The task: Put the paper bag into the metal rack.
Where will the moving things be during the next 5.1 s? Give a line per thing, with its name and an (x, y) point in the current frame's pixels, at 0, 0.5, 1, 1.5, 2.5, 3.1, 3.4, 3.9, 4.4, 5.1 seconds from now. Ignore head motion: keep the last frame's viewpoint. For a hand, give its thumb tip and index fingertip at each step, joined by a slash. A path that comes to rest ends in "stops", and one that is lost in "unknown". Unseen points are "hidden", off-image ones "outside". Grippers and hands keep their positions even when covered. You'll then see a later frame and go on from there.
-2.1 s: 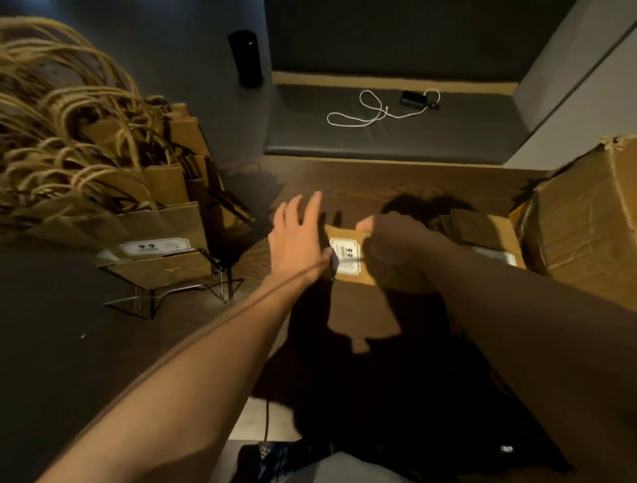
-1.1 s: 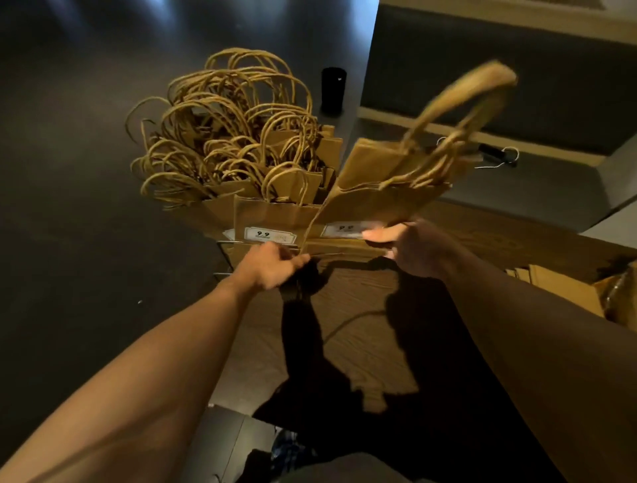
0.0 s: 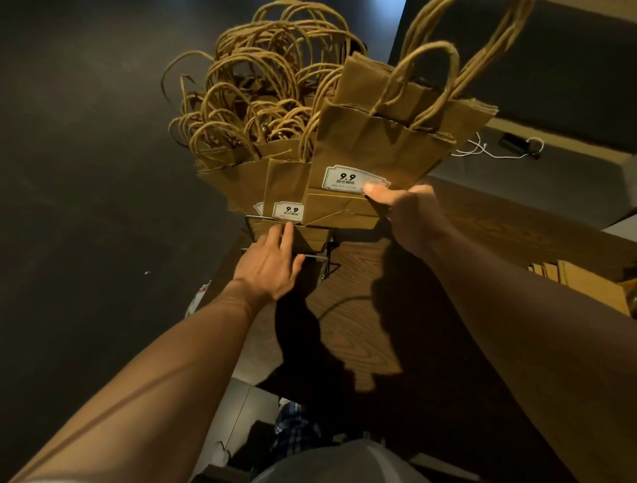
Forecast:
bunch of brown paper bags: (370, 154) (357, 160) (339, 175) (317, 189) (302, 192) (295, 202) (290, 204) (290, 209) (284, 209) hidden
bunch of brown paper bags: (592, 287) (592, 287) (592, 287) (592, 287) (592, 287) (592, 287) (592, 287) (592, 287) (592, 287) outside
left hand: (304, 252)/(288, 219) (313, 270)/(291, 229) (326, 269)/(310, 240) (323, 274)/(292, 255) (265, 196)/(263, 190) (252, 204)/(253, 209) (232, 216)/(230, 227) (247, 206)/(232, 224) (381, 245)/(369, 264) (577, 338)/(551, 333)
right hand: (366, 194)/(367, 190) (365, 184)/(357, 177) (337, 200)/(345, 202) (321, 206)/(334, 217) (315, 205)/(333, 214) (310, 211)/(325, 219) (328, 213)/(332, 220) (313, 213)/(324, 225) (400, 234)/(397, 229) (617, 338)/(633, 348)

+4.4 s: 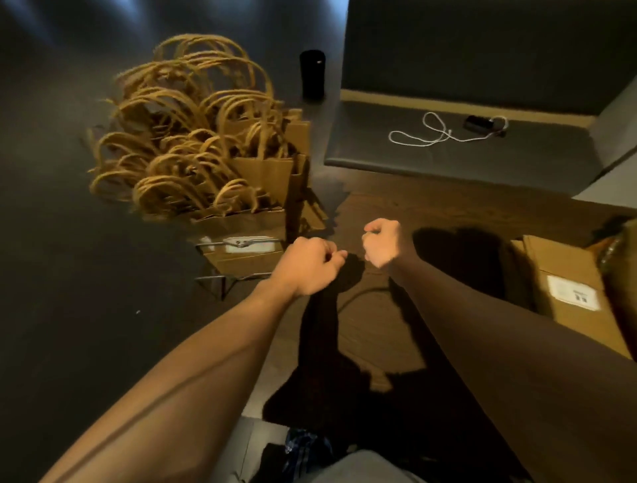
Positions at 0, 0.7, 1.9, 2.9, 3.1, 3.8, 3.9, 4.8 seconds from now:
bunch of brown paper bags: (569, 289) (608, 311) (551, 272) (362, 175) (348, 178) (252, 230) (244, 240) (238, 241)
left hand: (342, 251)/(332, 272) (556, 316)/(533, 313) (524, 311)/(519, 288) (342, 189)/(343, 178) (329, 221)/(331, 207) (228, 248)/(224, 243) (218, 256)/(218, 245) (199, 249)/(189, 232)
right hand: (363, 237)/(361, 232) (597, 310)/(617, 318) (569, 274)/(564, 272) (355, 208)/(363, 198) (347, 219)/(347, 208) (278, 245)/(283, 241) (274, 248)/(281, 240) (267, 240)/(281, 230)

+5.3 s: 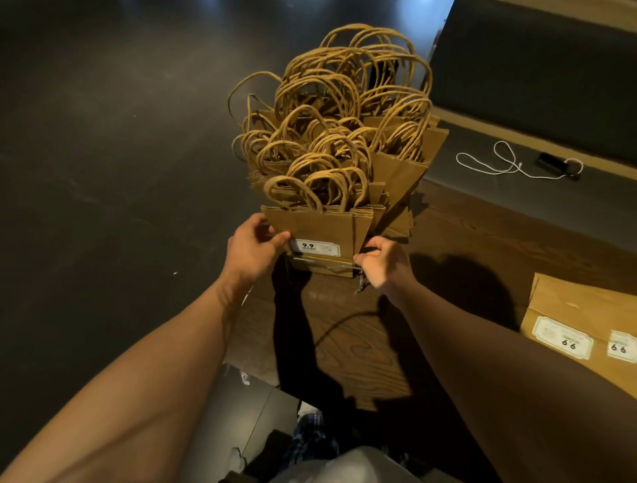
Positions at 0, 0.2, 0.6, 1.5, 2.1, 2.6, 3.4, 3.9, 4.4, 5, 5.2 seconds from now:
bunch of brown paper bags: (318, 236) (327, 242) (326, 260) stops
bunch of brown paper bags: (563, 337) (563, 337) (563, 337) (633, 354) outside outside (596, 264) (591, 208) (517, 194) (392, 214) (364, 206)
left hand: (286, 231)/(280, 215) (284, 251)/(268, 240) (354, 284)/(354, 288) (568, 356)/(539, 349) (573, 372)/(536, 358) (565, 326)/(578, 272) (502, 249)/(508, 241) (484, 218)/(475, 205) (420, 173)/(435, 154) (317, 221)/(325, 214) (306, 217)/(303, 215)
right hand: (353, 255)/(356, 249) (359, 252)/(357, 243) (397, 260)/(389, 249) (612, 369)/outside (592, 365)/(609, 371) (611, 345)/(599, 327) (559, 246)/outside (517, 233)/(512, 219) (438, 213)/(434, 200) (379, 223)/(378, 219) (370, 225)/(368, 220)

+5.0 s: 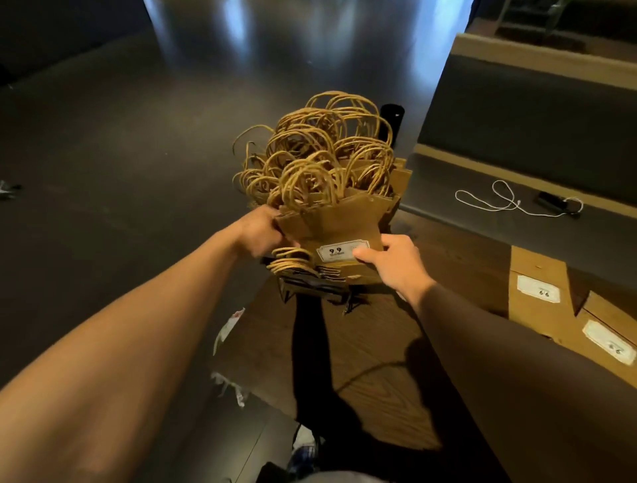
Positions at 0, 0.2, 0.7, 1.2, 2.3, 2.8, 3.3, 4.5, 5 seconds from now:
bunch of brown paper bags: (338, 234) (323, 229) (320, 237) (316, 238) hidden (323, 236) (336, 235) (344, 235) (330, 243)
left hand: (298, 243)/(304, 238) (290, 240)/(289, 238) (277, 242)/(279, 250) (283, 238)/(295, 243) unknown
right hand: (352, 247)/(354, 244) (347, 249)/(347, 245) (340, 256)/(343, 258) (350, 265)/(346, 260) unknown

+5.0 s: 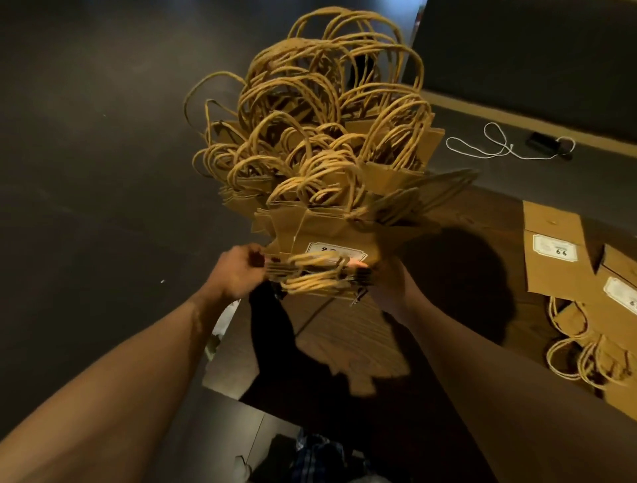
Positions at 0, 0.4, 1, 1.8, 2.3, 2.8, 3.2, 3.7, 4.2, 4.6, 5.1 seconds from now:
bunch of brown paper bags: (343, 237) (333, 230) (337, 233) stops
bunch of brown paper bags: (614, 304) (614, 304) (614, 304) (614, 304) (614, 304) (625, 309) (624, 298) (510, 309) (497, 306) (501, 287) (502, 250)
left hand: (277, 272)/(275, 264) (267, 263)/(271, 261) (276, 293)/(274, 280) (467, 305)/(466, 315) (567, 301)/(547, 289) (547, 286)/(525, 279) (479, 280)/(465, 270) (463, 306)/(463, 307) (479, 306)/(463, 259) (494, 278)/(507, 272) (467, 277)/(465, 282)
right hand: (352, 263)/(347, 269) (363, 260)/(359, 266) (364, 275)/(364, 278) (494, 285)/(484, 281) outside (627, 338)/(632, 342) outside (528, 345)/(524, 348) (526, 330)/(518, 319) (554, 275)/(570, 233) (503, 278)/(487, 259)

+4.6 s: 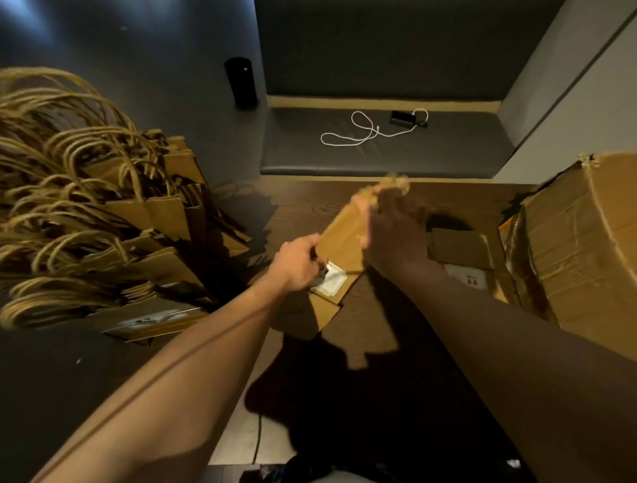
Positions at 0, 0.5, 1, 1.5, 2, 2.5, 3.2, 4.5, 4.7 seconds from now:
bunch of brown paper bags: (333, 264) (307, 234) (229, 251) (186, 223) (176, 258) (174, 274) (164, 283) (199, 257) (194, 259)
left hand: (322, 259)/(331, 249) (274, 269)/(281, 273) (176, 352)/(169, 317) (186, 354)/(163, 320) (205, 360)/(196, 318) (139, 338)/(137, 343) (101, 316)/(106, 320) (148, 350)/(128, 331) (154, 344)/(146, 315)
right hand: (361, 240)/(361, 201) (303, 260)/(299, 246) (228, 284)/(225, 272) (169, 262)/(188, 255) (163, 288)/(188, 275) (163, 298)/(200, 285) (154, 304)/(183, 284) (195, 293)/(198, 270) (191, 295)/(192, 271)

